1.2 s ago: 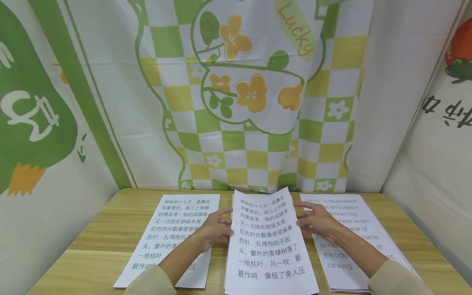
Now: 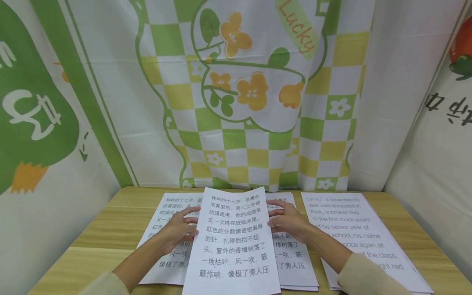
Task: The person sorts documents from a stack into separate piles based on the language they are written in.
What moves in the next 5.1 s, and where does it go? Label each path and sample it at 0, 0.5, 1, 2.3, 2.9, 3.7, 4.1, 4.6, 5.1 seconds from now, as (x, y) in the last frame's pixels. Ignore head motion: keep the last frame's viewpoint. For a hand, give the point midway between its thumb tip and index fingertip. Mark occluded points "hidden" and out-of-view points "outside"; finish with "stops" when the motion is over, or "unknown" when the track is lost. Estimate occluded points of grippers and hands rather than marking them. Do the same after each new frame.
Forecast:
white sheet with Chinese text: (233, 238) (220, 238) (202, 237) (177, 235) stops
white sheet with Chinese text: (288, 244) (288, 244) (288, 244) (288, 244) (288, 244) (288, 244) (288, 244) (274, 234) (273, 232)
left hand: (194, 219) (182, 219) (166, 219) (164, 213) (220, 214) (223, 212) (223, 211) (229, 213) (230, 215)
right hand: (260, 210) (247, 210) (232, 213) (232, 212) (288, 207) (292, 208) stops

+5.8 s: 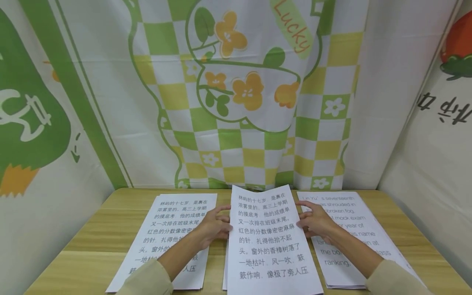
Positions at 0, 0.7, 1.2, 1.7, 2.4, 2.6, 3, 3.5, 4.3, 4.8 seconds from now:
white sheet with Chinese text: (268, 237) (245, 234) (209, 234) (182, 237) (176, 238) stops
left hand: (226, 216) (203, 214) (173, 216) (149, 217) (139, 217) (145, 214) (192, 212) (214, 213) (220, 211) (221, 212)
right hand: (289, 212) (267, 208) (238, 210) (214, 214) (206, 216) (212, 216) (258, 211) (291, 208) stops

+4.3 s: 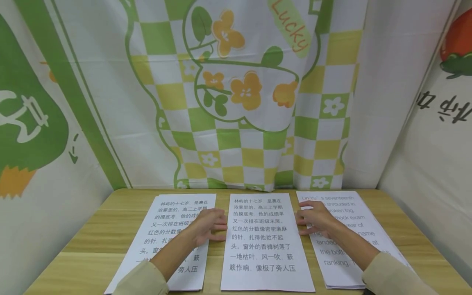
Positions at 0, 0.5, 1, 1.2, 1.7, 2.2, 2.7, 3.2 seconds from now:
white sheet with Chinese text: (263, 237) (264, 237) (265, 236) (263, 237) (262, 236) (250, 233) (216, 233) hidden
left hand: (218, 211) (220, 213) (219, 210) (220, 212) (223, 217) (209, 213) (179, 214) unknown
right hand: (291, 209) (291, 209) (285, 211) (284, 212) (285, 213) (273, 207) (244, 207) unknown

